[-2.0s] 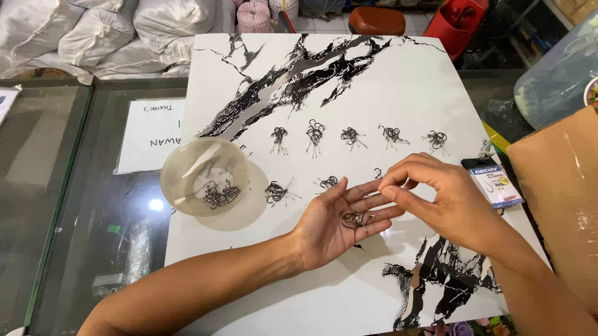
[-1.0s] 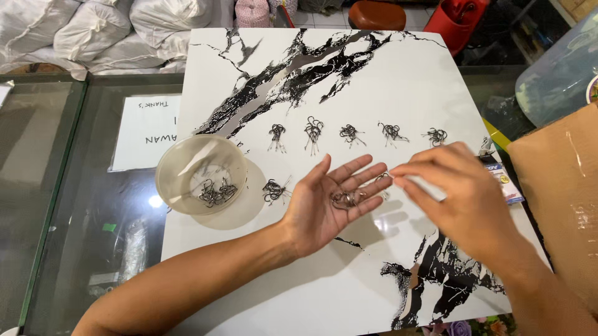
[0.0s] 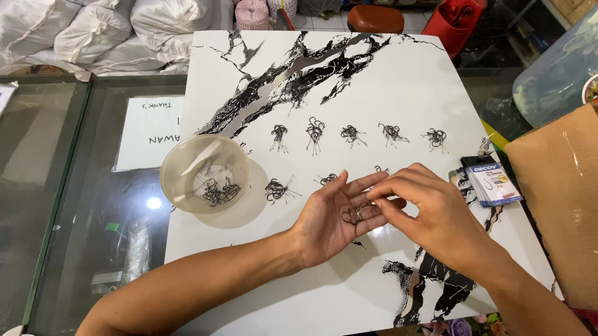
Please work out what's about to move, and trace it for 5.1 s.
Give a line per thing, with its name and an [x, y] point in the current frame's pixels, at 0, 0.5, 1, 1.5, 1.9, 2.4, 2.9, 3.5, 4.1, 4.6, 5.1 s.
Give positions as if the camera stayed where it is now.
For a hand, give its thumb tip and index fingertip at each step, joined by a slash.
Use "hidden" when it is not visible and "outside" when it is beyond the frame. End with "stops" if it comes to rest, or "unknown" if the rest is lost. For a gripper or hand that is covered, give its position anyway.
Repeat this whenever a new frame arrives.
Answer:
small bunch of black fishing hooks: [351, 215] [350, 213] [353, 212] [354, 218] [324, 179] [329, 187] [349, 208] [334, 192] [322, 176] [327, 177] [350, 209]
left hand: [349, 170]/[386, 178] [351, 173]/[381, 181] [350, 175]/[379, 178] [351, 180]/[382, 187] [315, 145]/[345, 143] [319, 150]/[353, 149] [334, 166]/[366, 173] [325, 153]/[358, 154] [311, 138]/[346, 134] [312, 136]/[350, 133] [336, 156]/[370, 163]
right hand: [380, 203]/[369, 197] [382, 189]/[375, 178] [372, 210]/[365, 195] [374, 214]/[377, 206] [407, 191]/[409, 191] [395, 172]/[394, 170] [360, 196]/[354, 185] [410, 196]/[406, 198] [390, 172]/[386, 168] [382, 184]/[378, 174] [355, 204]/[344, 187]

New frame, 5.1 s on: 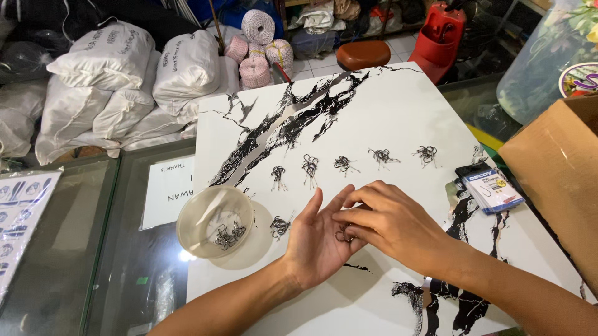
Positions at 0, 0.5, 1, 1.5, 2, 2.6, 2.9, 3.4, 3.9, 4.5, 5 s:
small bunch of black fishing hooks: [344, 234] [351, 244] hidden hidden hidden hidden hidden hidden hidden hidden hidden
single black fishing hook: hidden hidden [413, 221] [436, 201] [426, 193] [425, 195] [425, 195] hidden hidden hidden hidden
left hand: [323, 188]/[355, 190] [338, 197]/[376, 200] [392, 209]/[418, 210] [411, 223]/[431, 218] [414, 276]/[438, 274] [413, 276]/[439, 275] [413, 277]/[440, 276] [386, 226]/[422, 234] [377, 223]/[403, 230] [371, 216]/[399, 221] [402, 273]/[421, 258]
right hand: [345, 229]/[333, 215] [366, 237]/[363, 240] [425, 218]/[422, 216] [443, 201]/[444, 204] [430, 193]/[429, 191] [410, 223]/[414, 218] [430, 220]/[429, 220] [427, 194]/[420, 189] [390, 266]/[393, 246] [381, 275]/[375, 267] [434, 201]/[433, 202]

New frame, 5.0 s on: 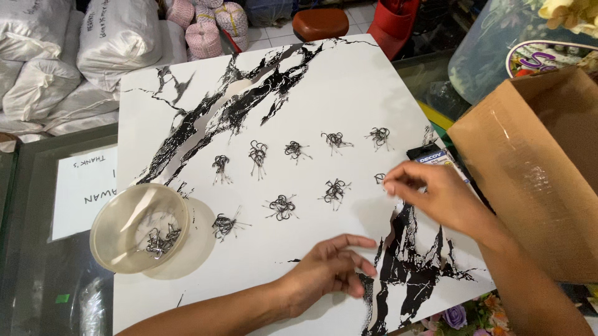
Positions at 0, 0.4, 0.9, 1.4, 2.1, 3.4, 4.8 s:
large tangled bunch of black fishing hooks: [162, 241] [162, 241] [162, 241] [162, 241] [151, 240] [78, 269] [72, 297]
left hand: [355, 265]/[374, 247] [364, 266]/[388, 255] [130, 260]/[120, 247] [141, 275]/[131, 269] [139, 272]/[129, 271] [67, 242]/[87, 207] [48, 275]/[85, 237]
right hand: [388, 187]/[387, 188] [384, 180]/[381, 176] [350, 184]/[328, 182] [172, 238]/[146, 229] [153, 237]/[142, 236] [63, 299]/[17, 298] [155, 230]/[165, 231]

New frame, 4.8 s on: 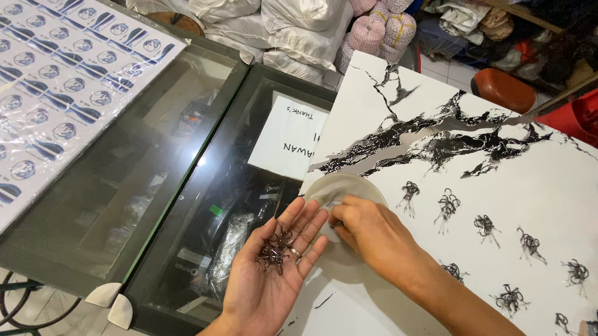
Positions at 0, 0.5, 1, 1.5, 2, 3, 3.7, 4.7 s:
large tangled bunch of black fishing hooks: [276, 250] [274, 250] [271, 250] [272, 248] [374, 287] [515, 325] outside outside
left hand: [274, 221]/[304, 201] [274, 221]/[303, 202] [272, 223]/[301, 202] [271, 222]/[302, 199] [376, 257]/[410, 243] [534, 304]/[554, 312] [531, 319]/[564, 335] [531, 321]/outside
right hand: [337, 224]/[348, 233] [346, 226]/[352, 231] [351, 240]/[352, 241] [343, 242]/[340, 243] [451, 328]/[420, 315] outside/[596, 324] outside outside/[593, 320]

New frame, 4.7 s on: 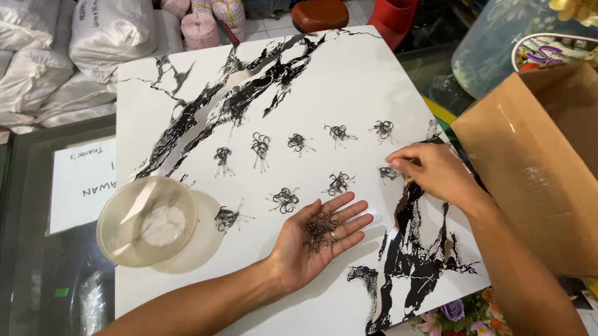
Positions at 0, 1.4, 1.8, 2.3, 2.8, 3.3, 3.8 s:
large tangled bunch of black fishing hooks: [320, 231] [327, 247] [328, 247] [331, 252] [330, 254] [332, 257] [329, 252]
left hand: [322, 200]/[353, 196] [334, 215]/[368, 212] [334, 215]/[367, 212] [321, 206]/[366, 227] [327, 208]/[369, 223] [336, 217]/[375, 223] [327, 205]/[369, 214]
right hand: [395, 162]/[387, 163] [391, 174]/[388, 170] [402, 166]/[393, 163] [339, 236]/[328, 224] [364, 232]/[355, 216] [401, 173]/[401, 175] [395, 171]/[393, 170]

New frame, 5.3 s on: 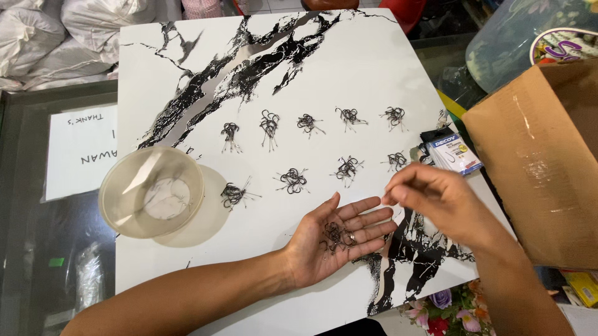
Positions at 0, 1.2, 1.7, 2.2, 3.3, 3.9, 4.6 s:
large tangled bunch of black fishing hooks: [335, 236] [335, 238] [336, 241] [335, 244] [336, 242] [332, 237] [201, 311]
left hand: [340, 192]/[382, 201] [333, 189]/[375, 203] [339, 195]/[379, 206] [343, 198]/[383, 212] [338, 192]/[382, 207] [340, 188]/[383, 200] [173, 261]/[225, 227]
right hand: [394, 194]/[389, 195] [350, 247]/[352, 233] [370, 238]/[357, 226] [413, 170]/[410, 176] [366, 246]/[359, 238] [409, 158]/[409, 162] [352, 214]/[341, 201]

